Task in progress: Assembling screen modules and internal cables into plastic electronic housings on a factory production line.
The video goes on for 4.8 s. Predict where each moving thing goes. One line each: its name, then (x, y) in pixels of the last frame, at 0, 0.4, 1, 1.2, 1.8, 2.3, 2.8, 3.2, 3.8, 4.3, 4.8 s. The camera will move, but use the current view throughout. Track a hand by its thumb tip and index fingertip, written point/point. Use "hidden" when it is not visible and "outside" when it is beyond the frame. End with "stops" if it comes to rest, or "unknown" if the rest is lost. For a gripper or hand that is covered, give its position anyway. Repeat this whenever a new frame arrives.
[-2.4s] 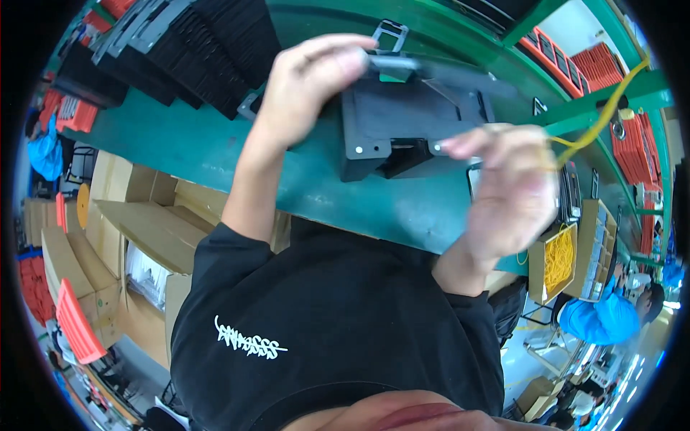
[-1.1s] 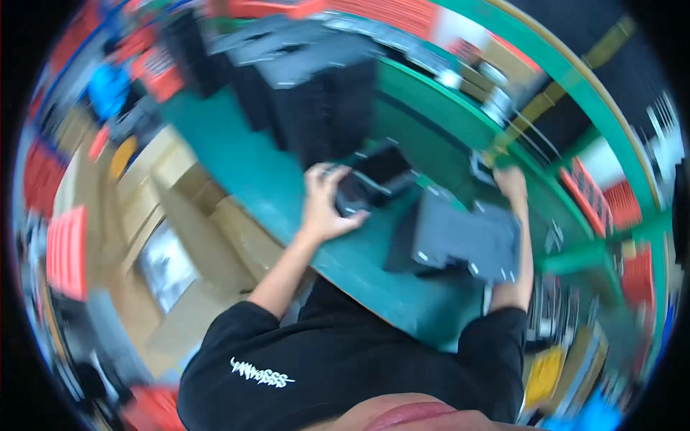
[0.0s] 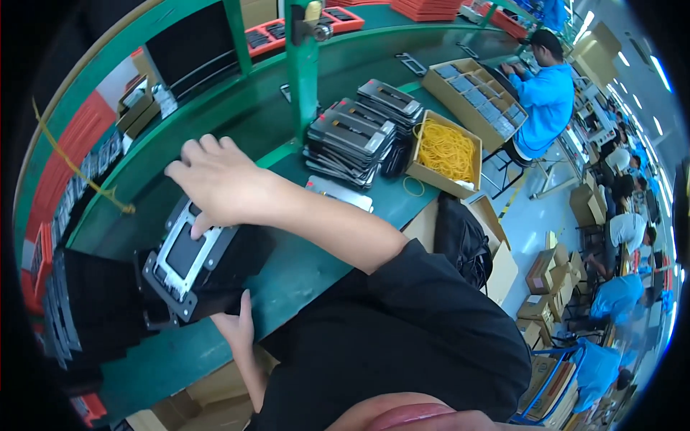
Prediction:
silver phone housing frame: (191, 244) (194, 217) (200, 209) (200, 209) (200, 209) (200, 209) (200, 209) (200, 209) (200, 209) (200, 209) hidden
phone screen module: (340, 194) (340, 194) (331, 197) (339, 197) (276, 267) (300, 278) (298, 274) (271, 261) (157, 226) (198, 193) (196, 204)
left hand: (238, 296)/(212, 286) (227, 279)/(207, 271) (256, 378)/(258, 352) (275, 424)/(283, 397) (316, 287)/(284, 247) (315, 288)/(298, 267) (276, 297)/(310, 299) (244, 287)/(290, 272) (169, 256)/(123, 208) (205, 216)/(163, 164) (206, 230)/(162, 174)
right hand: (190, 219)/(193, 185) (218, 194)/(221, 172) (324, 203)/(323, 183) (324, 221)/(321, 198) (302, 264)/(288, 247) (314, 264)/(311, 262) (279, 185)/(278, 179) (302, 247)/(276, 233) (240, 123)/(233, 118) (229, 144)/(236, 155) (227, 168)/(233, 165)

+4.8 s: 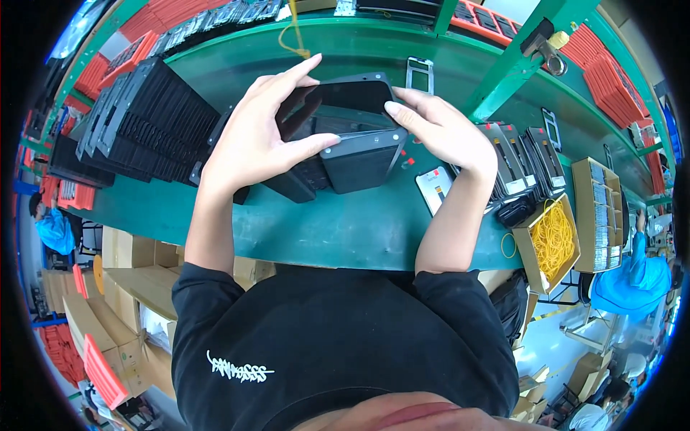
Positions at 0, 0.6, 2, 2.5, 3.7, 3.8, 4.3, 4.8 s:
black plastic fixture tray: (340, 116) (340, 116) (320, 122) (321, 122) (319, 123) (318, 124) (323, 118) (221, 125)
phone screen module: (336, 109) (330, 110) (329, 119) (331, 118) (328, 116) (327, 117) (329, 112) (223, 118)
thin metal pick on yellow cord: (307, 61) (307, 61) (307, 61) (307, 61) (349, 181) (333, 195) (334, 169) (413, 83)
left hand: (326, 139)/(320, 56) (317, 143)/(313, 56) (278, 143)/(278, 103) (280, 146)/(288, 99) (294, 176)/(296, 107) (295, 177)/(298, 107) (294, 169)/(296, 104) (227, 147)/(209, 127)
right hand: (388, 100)/(390, 101) (382, 107)/(382, 93) (390, 113)/(372, 81) (393, 124)/(378, 84) (359, 204)/(355, 214) (345, 218)/(342, 230) (339, 196)/(342, 207) (413, 74)/(421, 75)

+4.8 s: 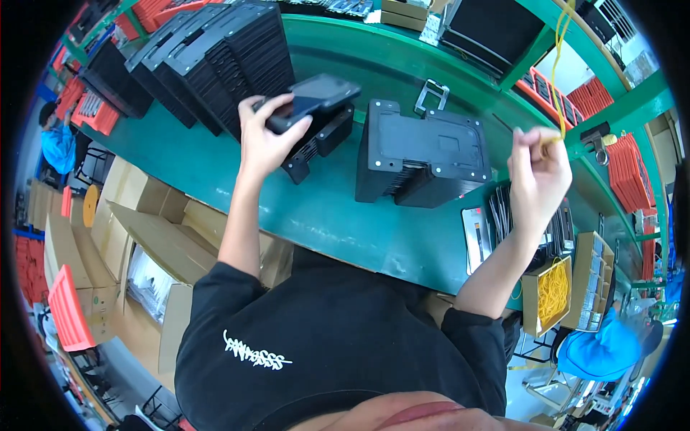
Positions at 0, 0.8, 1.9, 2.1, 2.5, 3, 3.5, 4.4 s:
black plastic fixture tray: (309, 102) (307, 126) (300, 119) stops
silver phone housing frame: (432, 98) (422, 102) (422, 136) (424, 139) (432, 140) stops
phone screen module: (310, 96) (307, 123) (303, 116) stops
phone screen module: (477, 239) hidden hidden hidden (476, 235) (439, 241) (413, 254) (474, 129)
thin metal pick on yellow cord: (528, 144) (458, 96) stops
left hand: (309, 125)/(295, 99) (303, 162)/(278, 131) (411, 186)/(396, 137) (412, 182)/(396, 134) (343, 254)/(375, 227) (429, 268)/(439, 230) (402, 285)/(412, 234) (414, 159)/(429, 111)
right hand: (514, 132)/(521, 136) (435, 96)/(438, 95) (446, 136)/(457, 142) (446, 135)/(457, 144) (482, 221)/(490, 212) (443, 269)/(457, 246) (437, 249)/(439, 246) (466, 219)/(449, 193)

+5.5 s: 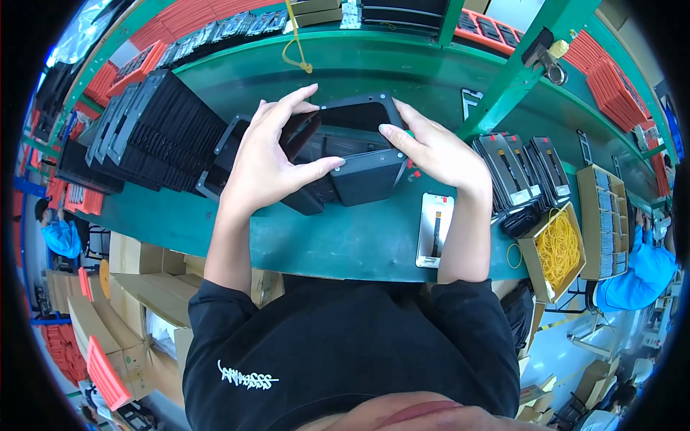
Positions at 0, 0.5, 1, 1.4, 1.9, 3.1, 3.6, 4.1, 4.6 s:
black plastic fixture tray: (345, 138) (330, 142) (336, 137) (335, 139) (232, 139) (237, 158) (225, 160) stops
silver phone housing frame: (471, 103) (471, 103) (471, 103) (471, 103) (471, 103) (372, 94) (435, 65) (335, 134) (334, 139)
phone screen module: (340, 130) (329, 138) (337, 134) (336, 134) (233, 133) (238, 154) (228, 155) stops
thin metal pick on yellow cord: (309, 78) (309, 78) (311, 103) (302, 192) (427, 130) (337, 88) stops
left hand: (333, 164)/(315, 88) (284, 164)/(285, 121) (294, 156)/(305, 129) (302, 184)/(304, 134) (227, 161)/(212, 142) (243, 198)/(215, 167) (246, 194)/(196, 149) (326, 199)/(300, 148) (328, 203)/(304, 156)
right hand: (383, 129)/(393, 102) (387, 134)/(390, 107) (322, 111)/(334, 105) (321, 224)/(337, 217) (489, 128)/(467, 137) (387, 97)/(397, 96) (448, 78)/(451, 82) (352, 132)/(369, 135) (357, 152)/(371, 145)

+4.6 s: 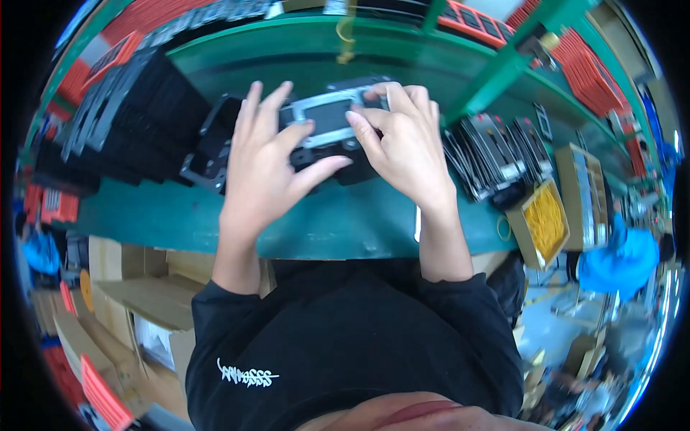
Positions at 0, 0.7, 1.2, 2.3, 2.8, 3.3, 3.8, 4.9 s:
silver phone housing frame: (334, 114) (349, 115) (349, 115) (349, 115) (349, 115) hidden hidden hidden
phone screen module: (418, 223) (361, 223) (349, 256) (338, 103) (371, 97) (358, 106) (343, 112) (363, 107)
left hand: (336, 176)/(310, 129) (383, 276)/(383, 217) (363, 268)/(361, 219) (293, 158)/(325, 106) (351, 125)/(328, 60) (344, 139)/(328, 65) (293, 146)/(280, 94) (293, 135)/(310, 119)
right hand: (364, 125)/(375, 119) (358, 287)/(356, 246) (377, 252)/(380, 248) (377, 207)/(349, 195) (416, 72)/(406, 69) (387, 103)/(389, 100) (387, 108)/(387, 87) (264, 98)/(281, 77)

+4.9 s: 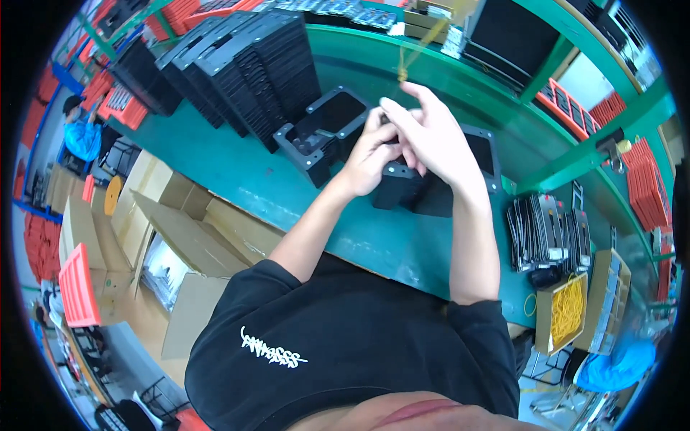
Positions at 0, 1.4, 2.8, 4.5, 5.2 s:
black plastic fixture tray: (440, 156) (443, 143) (324, 123) stops
phone screen module: (470, 153) (445, 134) (326, 120) stops
thin metal pick on yellow cord: (400, 87) (459, 182) (450, 102) stops
left hand: (395, 151)/(414, 144) (404, 160)/(412, 118) (419, 288)/(408, 288) (433, 298)/(406, 294) (412, 283)/(399, 303)
right hand: (391, 108)/(403, 97) (445, 176)/(433, 163) (439, 260)/(402, 288) (418, 261)/(386, 257) (425, 266)/(371, 261)

